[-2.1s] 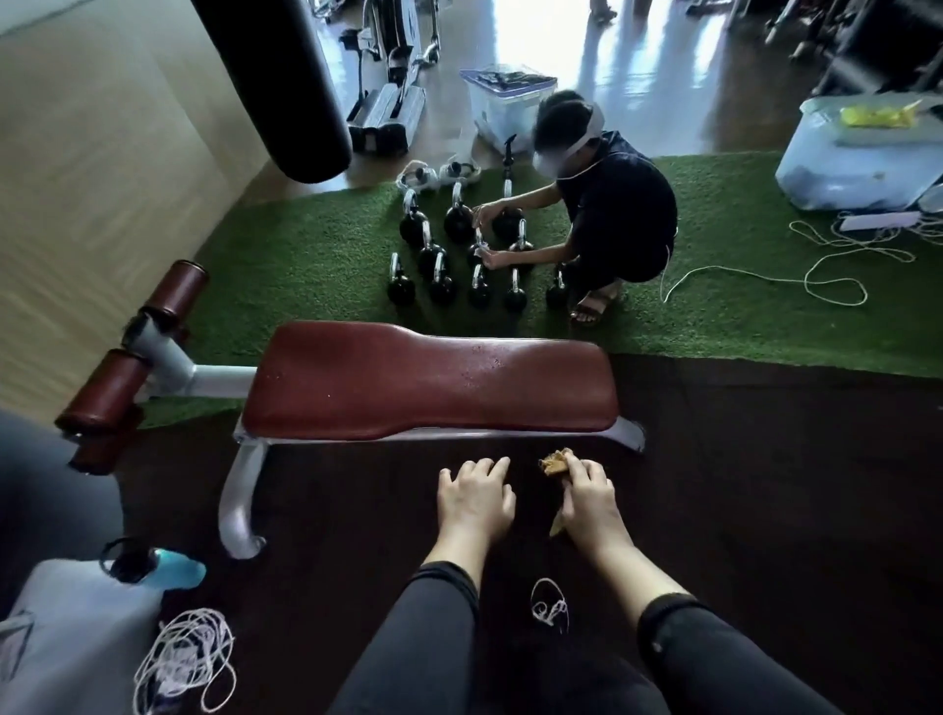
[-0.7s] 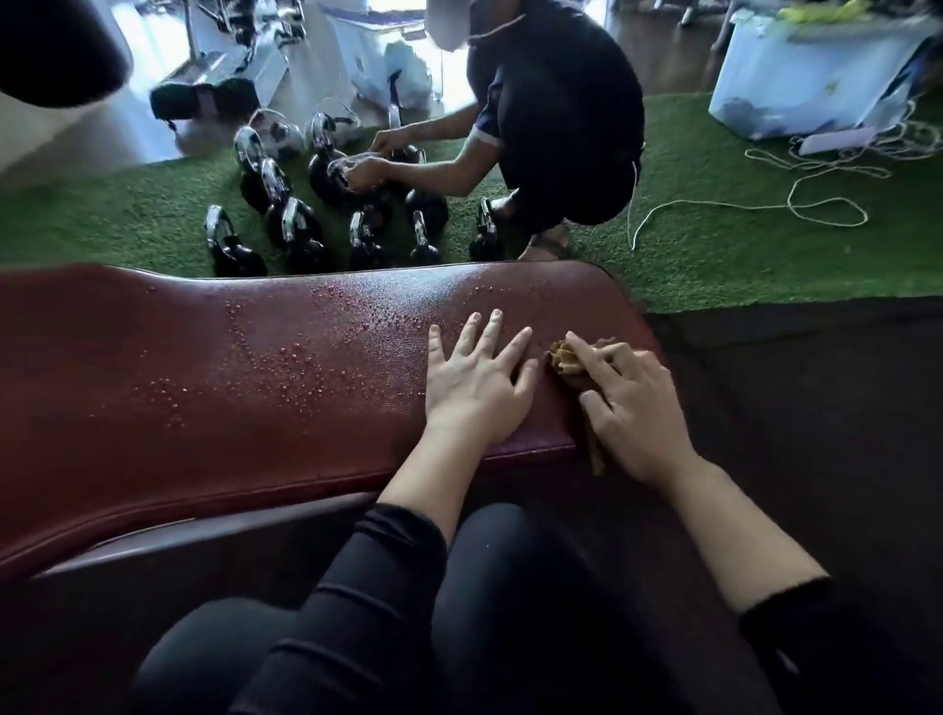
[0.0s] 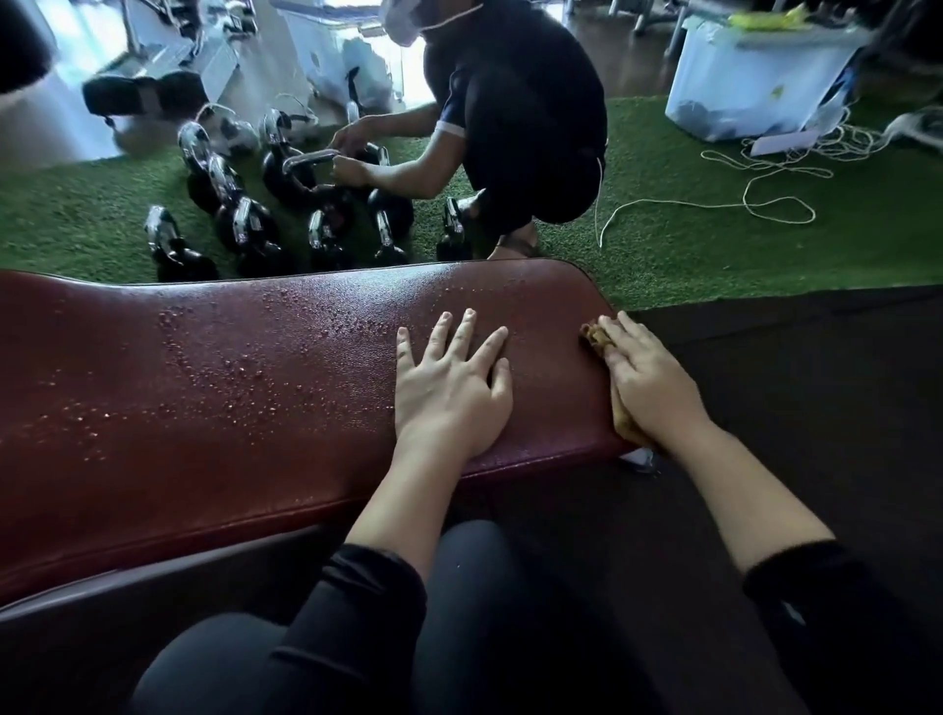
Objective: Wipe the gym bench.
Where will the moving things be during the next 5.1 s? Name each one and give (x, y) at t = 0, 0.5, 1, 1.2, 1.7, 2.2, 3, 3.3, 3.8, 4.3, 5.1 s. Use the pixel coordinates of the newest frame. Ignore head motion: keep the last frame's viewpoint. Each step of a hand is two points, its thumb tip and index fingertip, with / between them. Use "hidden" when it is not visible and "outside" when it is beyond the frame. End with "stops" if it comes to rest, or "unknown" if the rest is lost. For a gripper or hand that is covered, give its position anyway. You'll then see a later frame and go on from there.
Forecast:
yellow-brown cleaning cloth: (609, 361) (584, 337) (563, 341) (613, 365) (511, 334) (510, 272) (555, 283) (504, 299) (581, 309) (499, 358) (408, 397)
left hand: (506, 355)/(504, 314) (499, 351)/(499, 312) (495, 349)/(496, 311) (496, 349)/(491, 308) (446, 321)/(439, 281) (447, 311)/(435, 271) (447, 312)/(435, 274) (447, 311)/(435, 271) (448, 311)/(436, 271) (427, 345)/(412, 297) (340, 366)/(344, 320)
right hand: (608, 350)/(599, 316) (583, 328)/(575, 296) (556, 341)/(547, 307) (615, 357)/(610, 322) (484, 344)/(463, 303) (500, 265)/(486, 246) (544, 270)/(530, 250) (488, 300)/(473, 270) (575, 303)/(560, 273) (490, 367)/(477, 316) (391, 415)/(371, 363)

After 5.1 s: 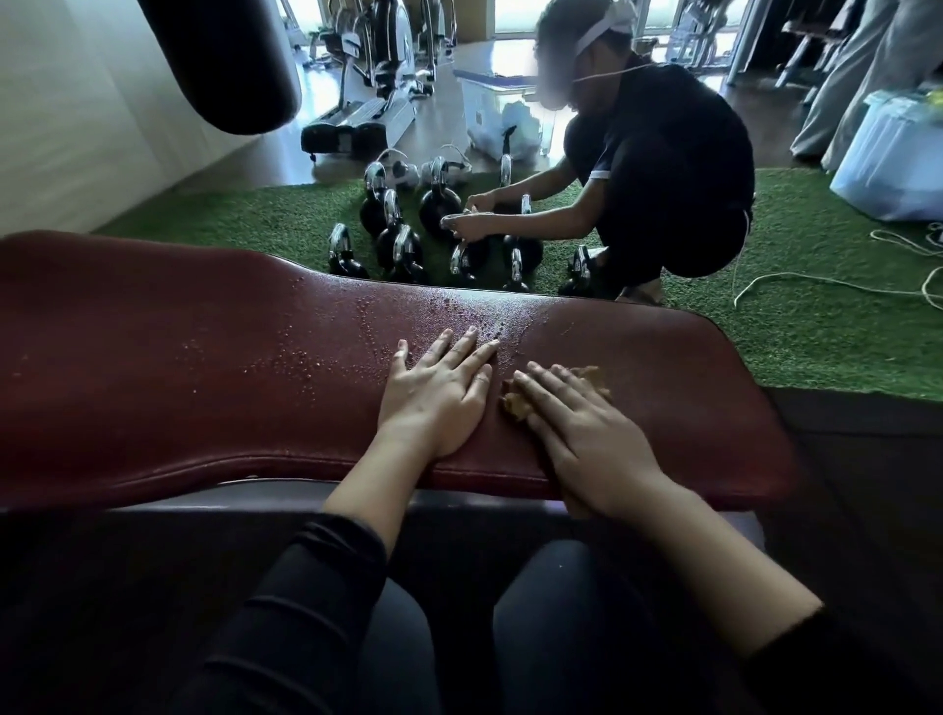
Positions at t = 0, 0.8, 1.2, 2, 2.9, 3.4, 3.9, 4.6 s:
yellow-brown cleaning cloth: (542, 401) (584, 440) (525, 405) (528, 376) (496, 317) (524, 326) (545, 310) (505, 370)
left hand: (488, 365)/(496, 329) (483, 364)/(493, 328) (476, 360)/(483, 324) (458, 327)/(455, 296) (451, 323)/(442, 289) (452, 322)/(443, 287) (450, 322)/(439, 288) (330, 378)/(334, 335)
right hand: (527, 412)/(515, 367) (590, 465)/(555, 422) (512, 418)/(491, 376) (512, 387)/(494, 344) (484, 314)/(478, 289) (518, 327)/(513, 297) (542, 310)/(540, 286) (492, 374)/(485, 333)

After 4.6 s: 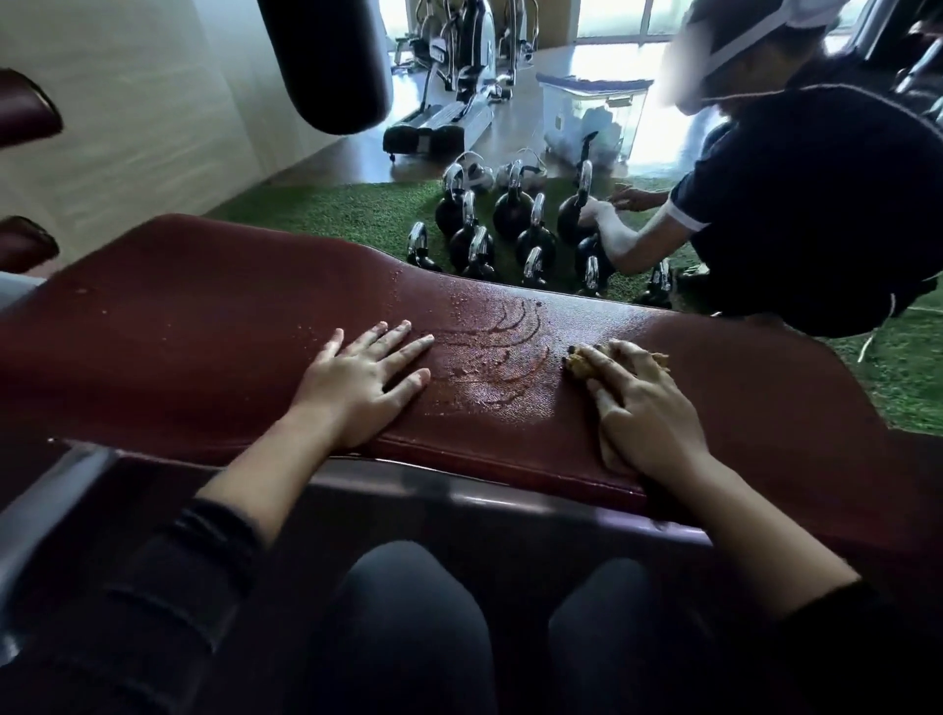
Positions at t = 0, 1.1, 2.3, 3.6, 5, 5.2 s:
yellow-brown cleaning cloth: (601, 377) (508, 381) (500, 373) (435, 304) (467, 275) (471, 275)
left hand: (431, 369)/(434, 328) (408, 354)/(425, 322) (391, 327)/(392, 296) (375, 316)/(375, 282) (376, 293)/(386, 268) (368, 286)/(378, 261)
right hand: (589, 380)/(583, 339) (482, 381)/(457, 353) (488, 381)/(459, 352) (419, 296)/(409, 271) (457, 276)/(465, 262) (468, 272)/(473, 263)

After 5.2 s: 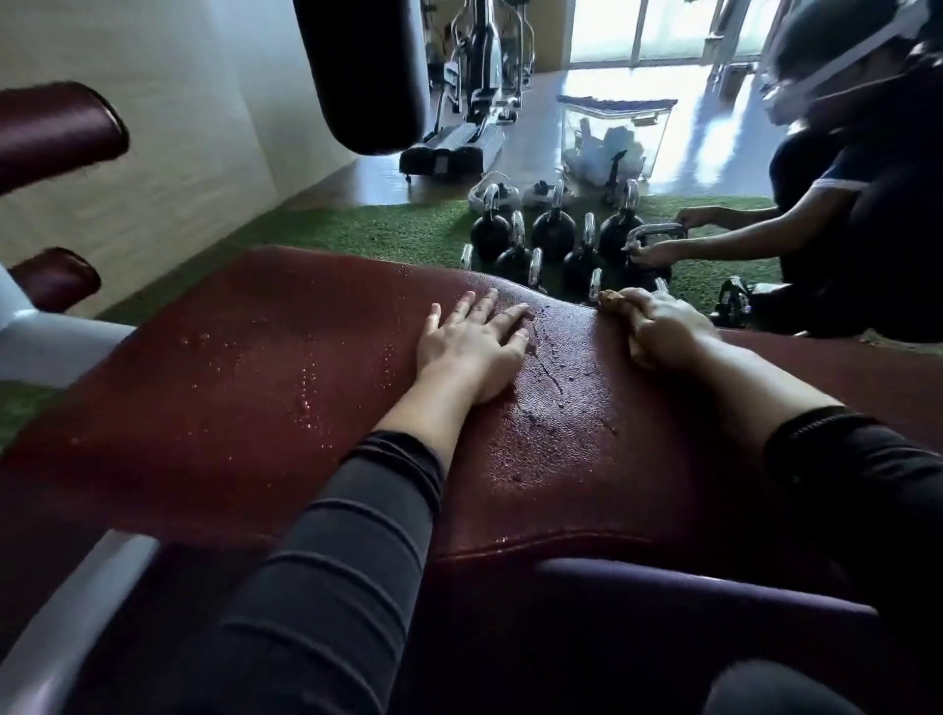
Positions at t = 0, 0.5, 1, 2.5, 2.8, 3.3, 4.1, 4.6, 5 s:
yellow-brown cleaning cloth: (620, 308) (623, 311) (619, 317) (545, 431) (562, 511) (510, 518) (476, 407) (523, 369) (506, 315)
left hand: (526, 327)/(523, 296) (522, 327)/(516, 290) (480, 373)/(476, 329) (451, 392)/(462, 355) (451, 394)/(461, 356) (446, 390)/(458, 354) (404, 349)/(408, 314) (404, 351)/(406, 314) (402, 354)/(395, 316)
right hand: (624, 306)/(617, 294) (621, 315)/(620, 297) (615, 316)/(610, 298) (538, 440)/(491, 405) (576, 530)/(518, 503) (535, 545)/(474, 518) (479, 426)/(431, 396) (525, 382)/(487, 349) (491, 314)/(465, 293)

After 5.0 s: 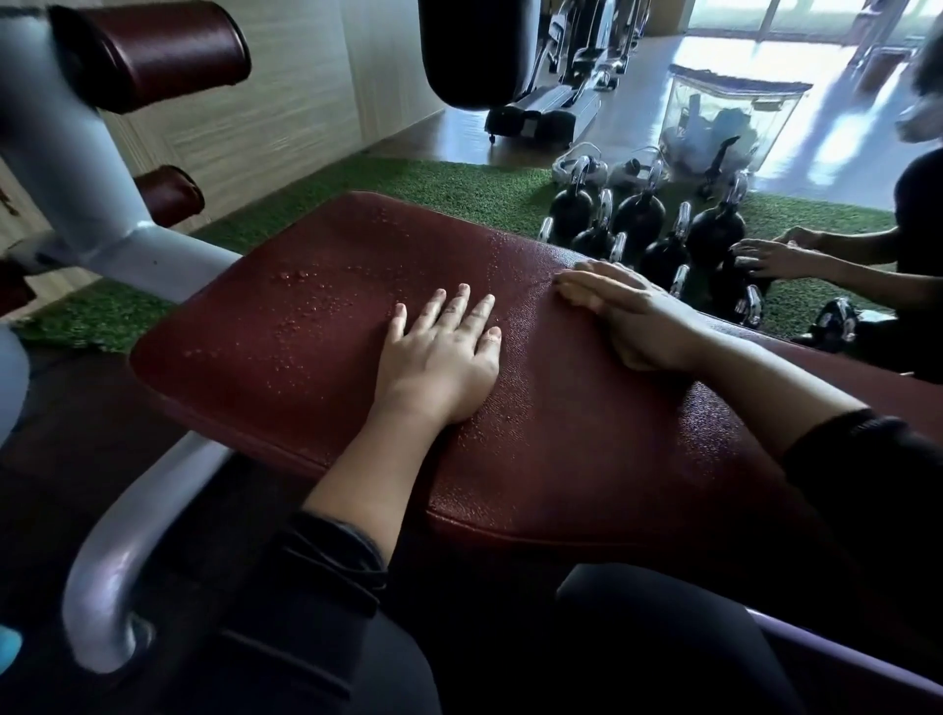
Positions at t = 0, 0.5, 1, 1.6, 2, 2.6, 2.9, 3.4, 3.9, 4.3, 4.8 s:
yellow-brown cleaning cloth: (601, 302) (536, 294) (557, 308) (574, 265) (547, 325) (470, 336) (373, 455) (350, 414) (414, 390) (443, 468) (414, 365)
left hand: (490, 325)/(487, 284) (491, 322)/(481, 280) (492, 323)/(480, 279) (491, 324)/(479, 282) (426, 338)/(426, 295) (336, 364)/(355, 317) (323, 360)/(353, 317) (319, 355)/(352, 317) (320, 356)/(352, 316) (327, 348)/(353, 310) (342, 304)/(352, 269)
right hand: (586, 298)/(562, 272) (530, 294)/(507, 266) (546, 311)/(524, 278) (571, 260)/(556, 238) (539, 333)/(510, 298) (462, 344)/(442, 300) (377, 480)/(325, 437) (348, 432)/(307, 395) (417, 402)/(368, 374) (465, 486)/(406, 469) (419, 385)/(371, 357)

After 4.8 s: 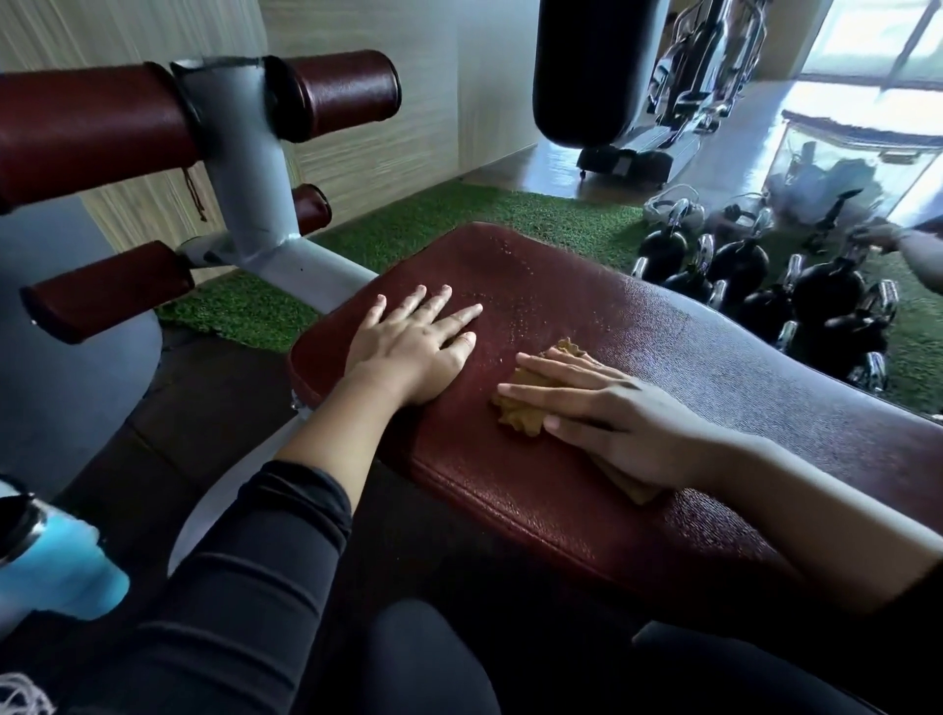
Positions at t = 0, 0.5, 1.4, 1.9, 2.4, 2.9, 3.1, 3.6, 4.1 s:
yellow-brown cleaning cloth: (545, 398) (538, 292) (589, 290) (566, 270) (589, 307) (541, 297) (507, 285) (503, 236) (449, 245)
left hand: (469, 329)/(479, 296) (461, 304)/(469, 270) (461, 301)/(466, 269) (461, 301)/(467, 269) (461, 301)/(464, 268) (448, 289)/(426, 252) (444, 287)/(421, 247) (443, 286)/(412, 246) (442, 285)/(411, 245)
right hand: (550, 418)/(503, 384) (529, 288)/(513, 257) (579, 282)/(579, 260) (558, 259)/(556, 240) (582, 303)/(576, 281) (519, 303)/(502, 268) (489, 290)/(470, 261) (491, 230)/(478, 217) (437, 236)/(421, 217)

